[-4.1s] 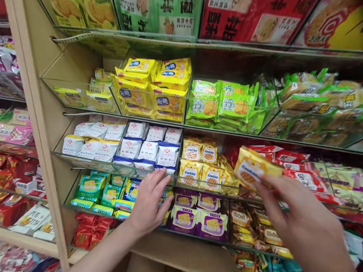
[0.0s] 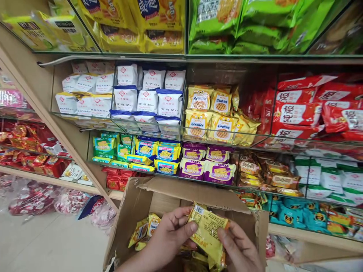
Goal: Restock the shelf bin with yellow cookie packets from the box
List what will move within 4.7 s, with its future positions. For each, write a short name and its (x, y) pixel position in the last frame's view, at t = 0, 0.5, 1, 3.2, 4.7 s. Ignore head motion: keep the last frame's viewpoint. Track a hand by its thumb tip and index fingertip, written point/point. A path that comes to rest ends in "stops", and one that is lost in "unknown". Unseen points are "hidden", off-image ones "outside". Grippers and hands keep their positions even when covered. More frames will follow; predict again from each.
small stack of yellow cookie packets: (208, 231) (195, 218) (263, 185) hidden hidden
left hand: (201, 226)/(202, 214) (188, 206)/(185, 186) (176, 197)/(179, 181) (171, 194)/(178, 189) (177, 203)/(179, 193)

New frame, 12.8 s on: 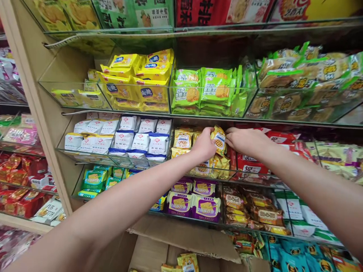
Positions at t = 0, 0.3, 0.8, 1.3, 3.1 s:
yellow cookie packet: (219, 140) (219, 138) (229, 141) (225, 144) hidden
left hand: (213, 142)/(214, 131) (212, 139)/(213, 128) (225, 149)/(225, 139) (225, 144)/(224, 136) outside
right hand: (227, 140)/(227, 141) (229, 142)/(225, 136) (227, 145)/(226, 133) (232, 143)/(227, 132) outside

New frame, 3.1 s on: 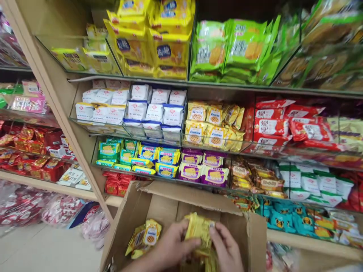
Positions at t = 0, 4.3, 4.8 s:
right hand: (211, 227)/(208, 226) (215, 128)/(215, 127) unknown

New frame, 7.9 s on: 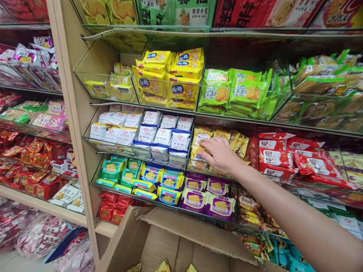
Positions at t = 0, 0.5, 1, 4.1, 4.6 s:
yellow cookie packet: hidden hidden (181, 271) (222, 140) (223, 147)
right hand: (199, 151)/(198, 144) (196, 152)/(198, 147) (204, 234)/(201, 204) (226, 146)/(229, 139) (225, 190)/(219, 182)

